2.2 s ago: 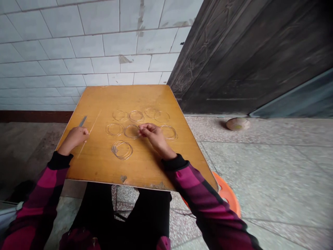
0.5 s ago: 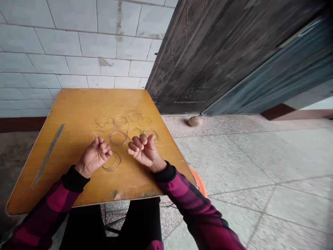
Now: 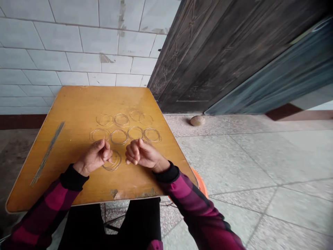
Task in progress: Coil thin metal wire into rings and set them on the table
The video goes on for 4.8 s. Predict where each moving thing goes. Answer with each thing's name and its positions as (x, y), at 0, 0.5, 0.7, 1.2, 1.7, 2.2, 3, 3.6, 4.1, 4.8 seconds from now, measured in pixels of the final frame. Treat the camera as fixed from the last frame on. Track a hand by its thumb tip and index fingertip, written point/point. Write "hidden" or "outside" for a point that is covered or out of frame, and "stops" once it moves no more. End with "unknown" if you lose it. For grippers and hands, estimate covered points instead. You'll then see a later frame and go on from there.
thin metal wire: (118, 160) (117, 164) (116, 166) (117, 179) (120, 171) (124, 151) stops
left hand: (105, 139)/(106, 148) (113, 149)/(114, 160) (114, 153)/(116, 164) (119, 167)/(120, 178) (120, 166)/(121, 168) (113, 147)/(111, 146) (115, 151)/(115, 150) stops
right hand: (139, 138)/(138, 155) (128, 149)/(132, 160) (125, 156)/(131, 166) (121, 171)/(122, 178) (122, 160)/(125, 167) (121, 149)/(119, 133) (119, 174)/(123, 134) (121, 170)/(122, 134) stops

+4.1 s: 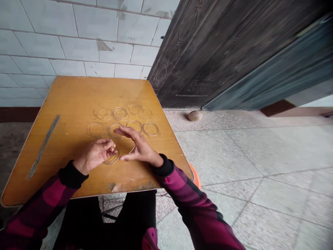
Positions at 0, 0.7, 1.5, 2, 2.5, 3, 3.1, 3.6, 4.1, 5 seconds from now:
thin metal wire: (123, 147) (123, 146) (123, 143) (122, 146) (119, 138) stops
left hand: (113, 144)/(111, 146) (112, 143)/(111, 145) (109, 139)/(112, 140) (109, 143)/(111, 145) (110, 143)/(109, 142) (111, 145)/(108, 148) (111, 145)/(108, 149) (107, 138)/(112, 141) (107, 139)/(107, 140) (109, 143)/(109, 143)
right hand: (119, 163)/(118, 128) (119, 162)/(119, 127) (121, 162)/(124, 123) (122, 166)/(121, 126) (125, 157)/(122, 122) (120, 162)/(123, 122) (120, 162)/(123, 123) (120, 160)/(125, 121) (119, 162)/(122, 123) (118, 160)/(122, 123)

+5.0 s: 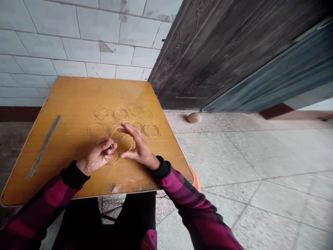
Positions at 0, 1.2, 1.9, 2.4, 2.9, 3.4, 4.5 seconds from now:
thin metal wire: (121, 140) (123, 143) (124, 141) (124, 140) (123, 138) (121, 133) (118, 138)
left hand: (110, 144)/(110, 144) (114, 144)/(112, 145) (114, 145)/(113, 147) (114, 144)/(111, 145) (113, 141)/(114, 139) (112, 138)/(112, 139) (108, 137)/(109, 139)
right hand: (119, 161)/(124, 125) (117, 165)/(128, 123) (116, 161)/(127, 124) (116, 164)/(131, 121) (118, 156)/(130, 120) (128, 136)/(125, 122) (124, 133)/(124, 146)

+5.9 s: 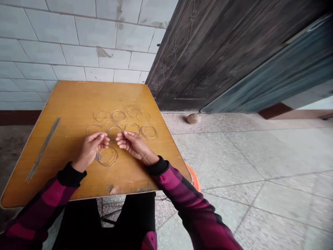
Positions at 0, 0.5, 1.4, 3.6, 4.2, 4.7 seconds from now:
right hand: (121, 131)/(118, 136) (125, 139)/(118, 142) (120, 133)/(119, 142) (123, 131)/(121, 131) (117, 143)/(115, 135) (114, 160)/(105, 158)

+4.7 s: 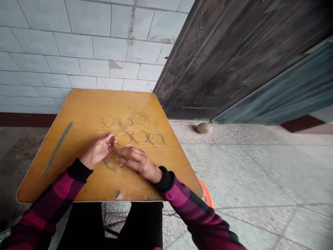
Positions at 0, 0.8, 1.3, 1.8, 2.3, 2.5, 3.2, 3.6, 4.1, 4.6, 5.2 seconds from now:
thin metal wire: (117, 152) (128, 150) (125, 155) (125, 162) (125, 164) (125, 164) (124, 166) (123, 166) (124, 167) (125, 173) (127, 174)
left hand: (112, 135)/(111, 135) (107, 131)/(108, 142) (112, 135)/(109, 150) (118, 146)/(113, 157) (119, 149)/(114, 159) (119, 151)/(112, 160) (122, 155)/(116, 164) (120, 157)/(112, 164) (120, 157)/(112, 164) (126, 161)/(122, 169) (126, 163)/(122, 170)
right hand: (123, 164)/(114, 162) (157, 136)/(145, 150) (147, 136)/(145, 155) (138, 144)/(141, 160) (133, 149)/(139, 163) (132, 150)/(141, 163) (129, 154)/(130, 161) (130, 161)/(133, 168) (133, 162)/(137, 169) (129, 164)/(131, 171) (129, 169)/(130, 174)

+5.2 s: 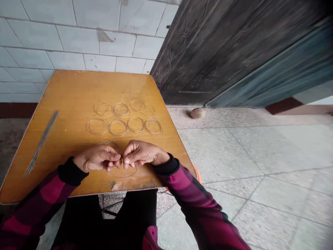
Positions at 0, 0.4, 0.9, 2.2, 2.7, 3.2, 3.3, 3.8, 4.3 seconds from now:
thin metal wire: (121, 167) (122, 169) (125, 141) (122, 140) (120, 135) (124, 137) (125, 137) (123, 139) (123, 145)
left hand: (120, 156)/(116, 163) (122, 154)/(119, 162) (114, 141)/(111, 146) (111, 137)/(110, 140) (109, 134)/(106, 140) (107, 131)/(109, 137) (109, 131)/(110, 136) (110, 136)/(109, 139) (109, 143)/(109, 146)
right hand: (124, 162)/(125, 166) (119, 159)/(126, 156) (124, 141)/(123, 127) (115, 154)/(121, 120) (116, 158)/(120, 119) (120, 155)/(126, 119) (121, 155)/(127, 117) (121, 158)/(125, 120) (125, 167)/(119, 124)

